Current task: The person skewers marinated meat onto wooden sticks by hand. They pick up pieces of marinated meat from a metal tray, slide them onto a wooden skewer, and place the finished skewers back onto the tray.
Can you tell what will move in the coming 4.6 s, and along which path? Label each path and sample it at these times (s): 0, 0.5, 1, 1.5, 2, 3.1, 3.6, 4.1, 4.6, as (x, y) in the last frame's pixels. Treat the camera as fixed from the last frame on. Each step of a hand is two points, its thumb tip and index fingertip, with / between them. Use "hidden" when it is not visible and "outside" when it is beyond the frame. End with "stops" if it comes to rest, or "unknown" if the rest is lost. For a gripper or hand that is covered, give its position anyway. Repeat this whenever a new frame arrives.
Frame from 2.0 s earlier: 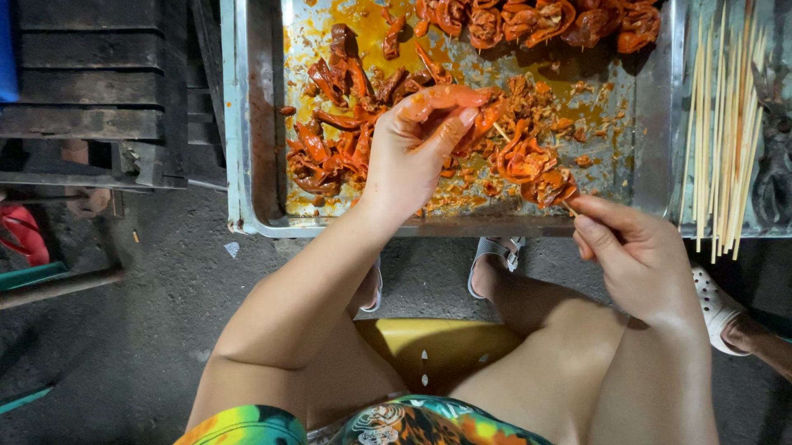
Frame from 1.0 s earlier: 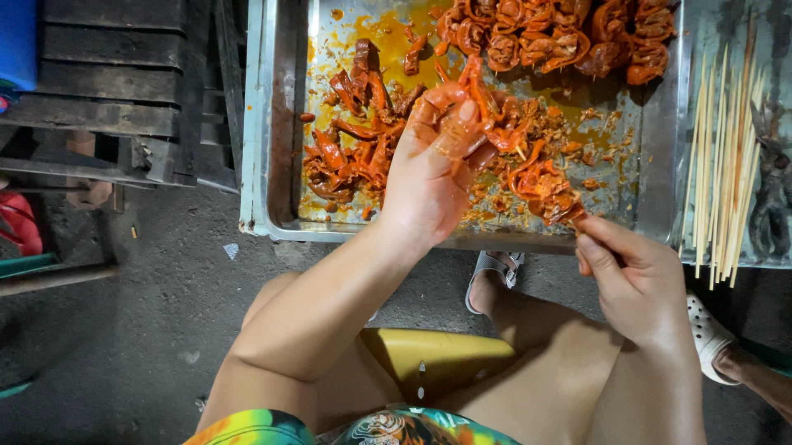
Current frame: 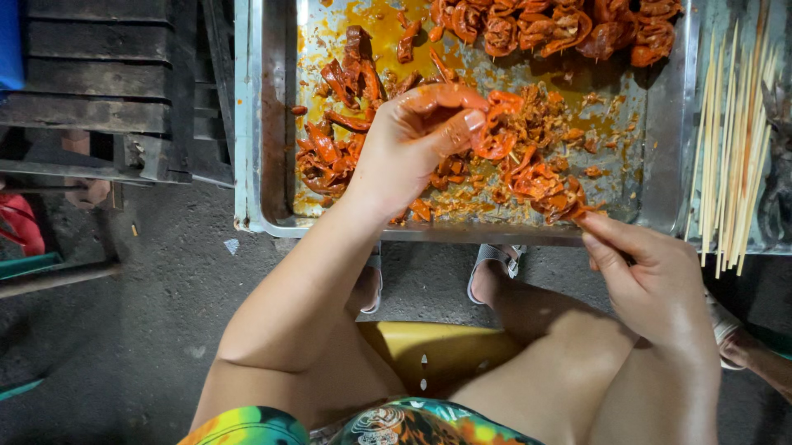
wooden skewer loaded with marinated meat: (542, 184) (538, 184) (541, 178) (534, 178) (537, 176) (520, 173) (527, 171) (522, 153) (518, 149)
long strip of orange marinated meat: (497, 126) (482, 133) (483, 117) (486, 121) (498, 126) (480, 114) (481, 109) (490, 101) (490, 103)
left hand: (473, 121)/(480, 110) (477, 110)/(485, 75) (455, 109)/(456, 93) (457, 128)/(467, 103) (477, 128)/(478, 101) (514, 154)/(503, 112) (497, 135)/(507, 111) (522, 178)/(485, 97) (540, 186)/(521, 131)
right hand: (592, 238)/(588, 215) (593, 238)/(590, 216) (589, 235)/(586, 214) (581, 236)/(578, 214) (579, 234)/(571, 213) (561, 237)/(551, 216) (570, 233)/(560, 215) (568, 229)/(562, 218) (557, 229)/(554, 227)

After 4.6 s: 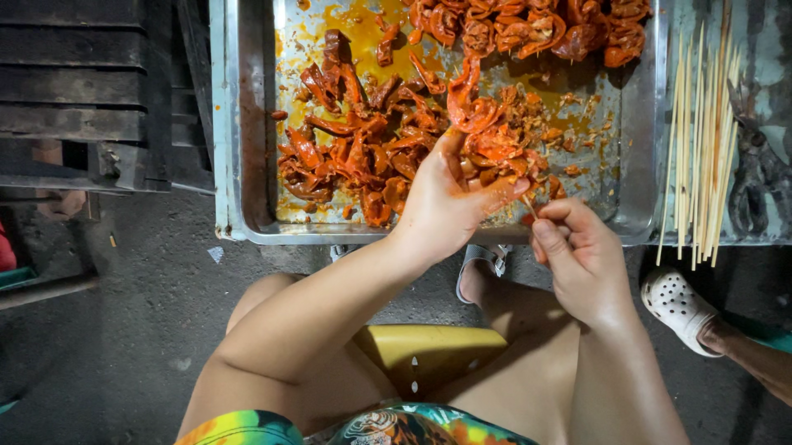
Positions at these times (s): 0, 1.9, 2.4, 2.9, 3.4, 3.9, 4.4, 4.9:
thin wooden skewer: hidden hidden hidden hidden (599, 90) (581, 101) (558, 106) (554, 101)
right hand: (539, 226)/(536, 224) (683, 174)/(715, 151) (692, 165)/(729, 136) (703, 161)/(728, 142) (600, 189)/(588, 168) (591, 184)/(577, 166) (579, 188)/(565, 173) (575, 185)/(562, 168)

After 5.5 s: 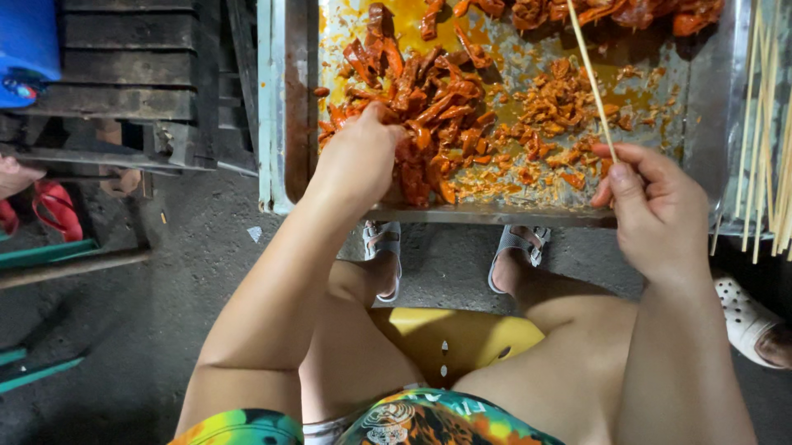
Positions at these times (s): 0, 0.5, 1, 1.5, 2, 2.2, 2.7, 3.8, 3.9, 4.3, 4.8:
thin wooden skewer: (593, 82) (596, 87) (593, 85) (592, 86) (589, 88) (591, 90) (586, 90) (579, 90) (576, 92) (563, 99) (561, 98)
left hand: (377, 154)/(399, 136) (385, 95)/(388, 69) (388, 79)/(387, 70) (373, 87)/(376, 71) (374, 158)/(369, 145) (373, 148)/(368, 129) (381, 119)/(381, 103) (380, 112)/(377, 59) (383, 122)/(384, 60) (378, 112)/(384, 70) (381, 107)/(375, 72)
right hand: (613, 169)/(599, 154) (617, 169)/(603, 152) (615, 170)/(602, 155) (615, 170)/(602, 156) (613, 171)/(600, 157) (615, 171)/(602, 157) (610, 172)/(597, 157) (608, 173)/(592, 159) (605, 175)/(590, 161) (597, 179)/(581, 163) (595, 178)/(578, 164)

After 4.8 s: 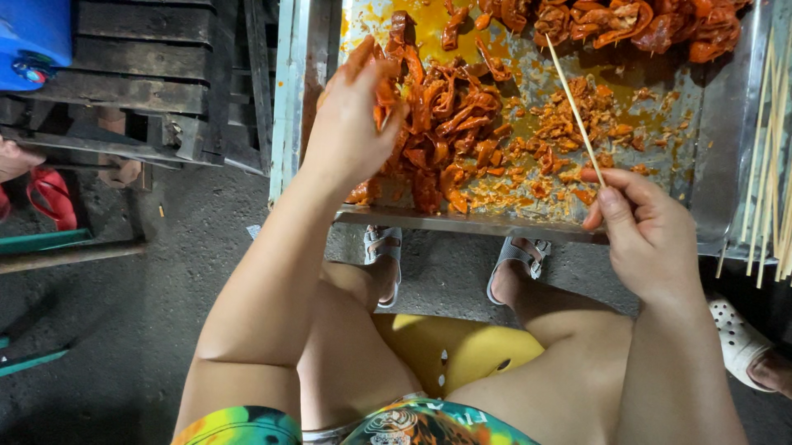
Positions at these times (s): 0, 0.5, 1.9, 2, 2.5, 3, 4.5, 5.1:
left hand: (397, 107)/(394, 73) (417, 182)/(432, 181) (441, 178)/(438, 157) (445, 186)/(445, 167) (438, 143)/(436, 129) (473, 143)/(466, 136) (438, 131)/(444, 100) (384, 136)/(401, 130)

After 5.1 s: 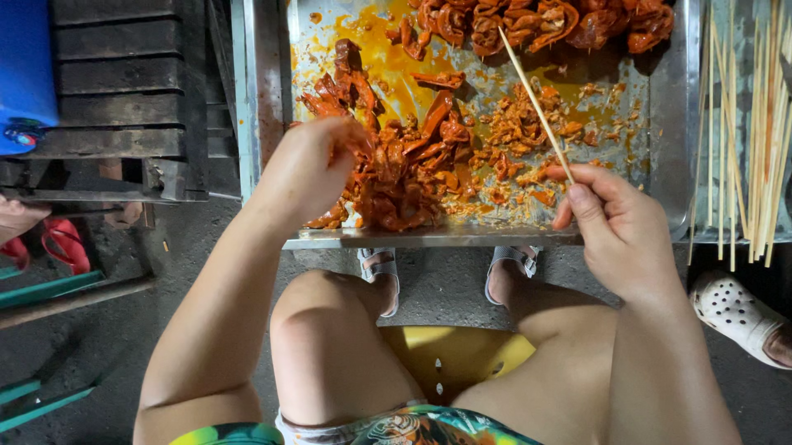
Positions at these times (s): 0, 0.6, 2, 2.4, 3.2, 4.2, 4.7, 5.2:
thin wooden skewer: (536, 106) (542, 105) (480, 166) (504, 149) (502, 150) (502, 149) (499, 147) (496, 154)
floppy piece of orange marinated meat: hidden hidden hidden hidden hidden (366, 94) (425, 90) (438, 106)
left hand: (349, 154)/(366, 146) (428, 118)/(424, 97) (416, 124)/(420, 106) (388, 165)/(397, 146) (334, 28)/(341, 32) (376, 78)/(376, 64) (426, 107)/(415, 83) (417, 100)/(417, 91)
right hand: (572, 188)/(553, 176) (579, 190)/(563, 169) (547, 225)/(528, 190) (558, 212)/(547, 182) (556, 210)/(546, 182) (559, 213)/(546, 183) (553, 214)/(539, 181) (551, 215)/(537, 184)

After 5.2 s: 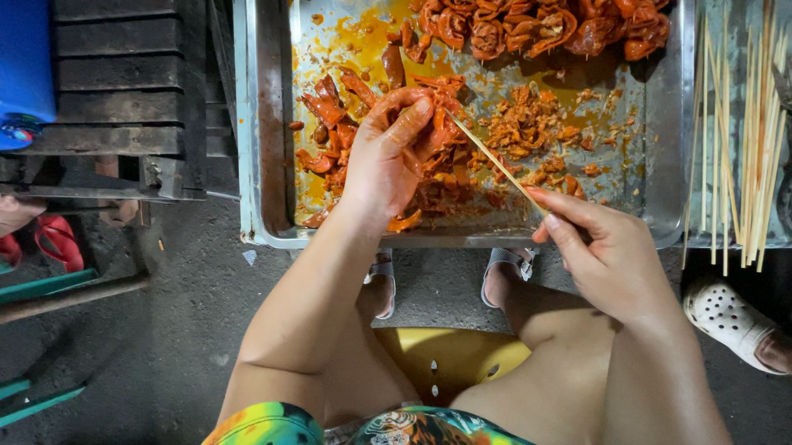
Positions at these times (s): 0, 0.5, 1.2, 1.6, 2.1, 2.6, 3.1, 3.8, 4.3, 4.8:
thin wooden skewer: (495, 161) (503, 168) (626, 113) (676, 120) (677, 121) (626, 110) (543, 163) (538, 172) (574, 146) (681, 122)
floppy piece of orange marinated meat: (438, 114) (450, 135) (599, 95) (643, 74) (643, 73) (603, 97) (516, 157) (505, 159) (541, 124) (640, 81)
small chunk of orange marinated meat: hidden hidden hidden hidden hidden (511, 143) (469, 111) (483, 125) (542, 101) (659, 67)
left hand: (417, 107)/(417, 99) (447, 127)/(455, 118) (501, 139)/(519, 119) (567, 90)/(555, 69) (535, 188)/(567, 180) (519, 142)/(523, 116) (458, 110)/(457, 95) (463, 117)/(473, 107) (488, 122)/(486, 95) (575, 215)/(580, 208)
right hand: (548, 222)/(535, 191) (559, 219)/(541, 187) (665, 194)/(667, 163) (688, 185)/(697, 153) (686, 189)/(696, 156) (667, 201)/(667, 164) (609, 227)/(594, 197) (592, 226)/(579, 197) (620, 212)/(613, 184) (695, 198)/(704, 163)

